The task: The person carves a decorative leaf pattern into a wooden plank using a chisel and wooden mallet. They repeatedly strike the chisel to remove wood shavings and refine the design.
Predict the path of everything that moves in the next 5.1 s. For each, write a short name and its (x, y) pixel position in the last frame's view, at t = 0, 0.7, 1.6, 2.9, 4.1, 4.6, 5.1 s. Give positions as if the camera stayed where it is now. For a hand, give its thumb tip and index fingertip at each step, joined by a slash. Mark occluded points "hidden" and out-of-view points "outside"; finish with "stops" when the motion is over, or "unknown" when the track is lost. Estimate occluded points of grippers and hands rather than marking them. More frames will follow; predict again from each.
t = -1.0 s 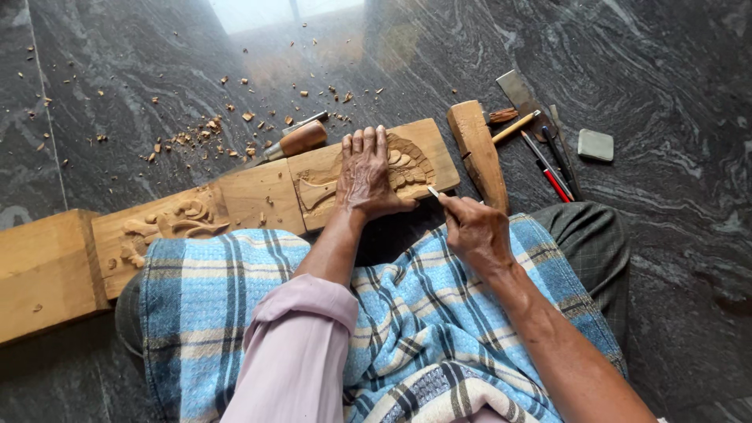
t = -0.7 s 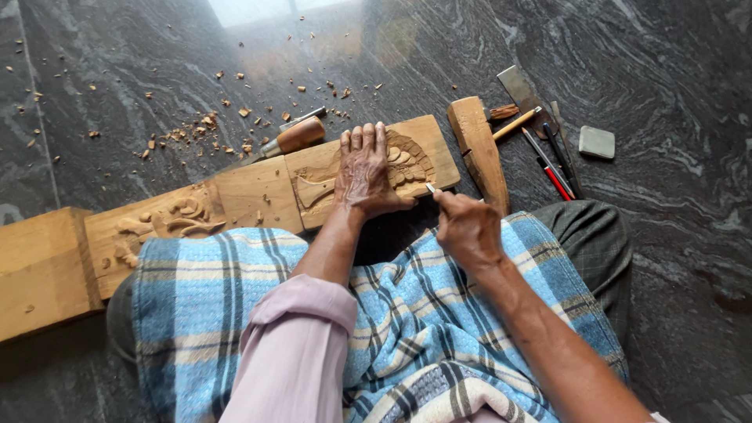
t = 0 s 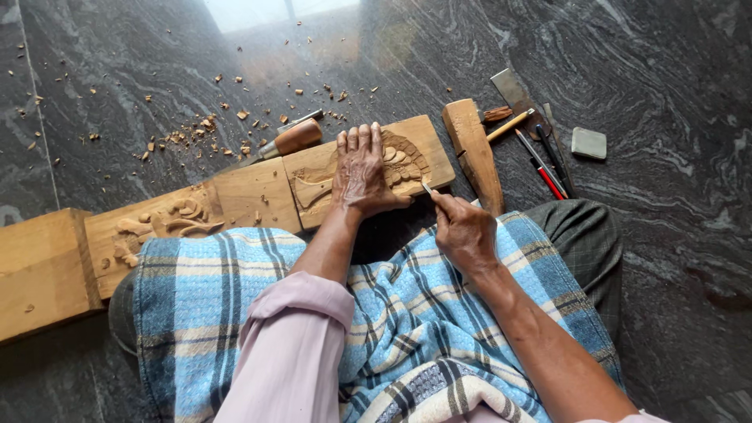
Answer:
right hand: (438, 208)/(434, 195) (435, 200)/(429, 188) (430, 201)/(427, 189) (428, 194)/(422, 185) (434, 201)/(426, 186) (439, 204)/(434, 191) (435, 203)/(431, 191)

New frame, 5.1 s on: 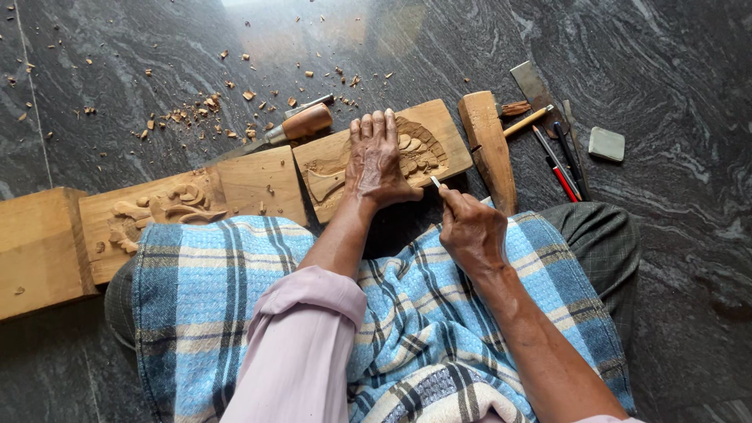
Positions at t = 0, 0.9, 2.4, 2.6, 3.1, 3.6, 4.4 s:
right hand: (446, 202)/(443, 189) (444, 202)/(441, 189) (440, 200)/(432, 187) (435, 198)/(428, 183) (449, 203)/(441, 191) (435, 194)/(428, 181) (438, 199)/(429, 185)

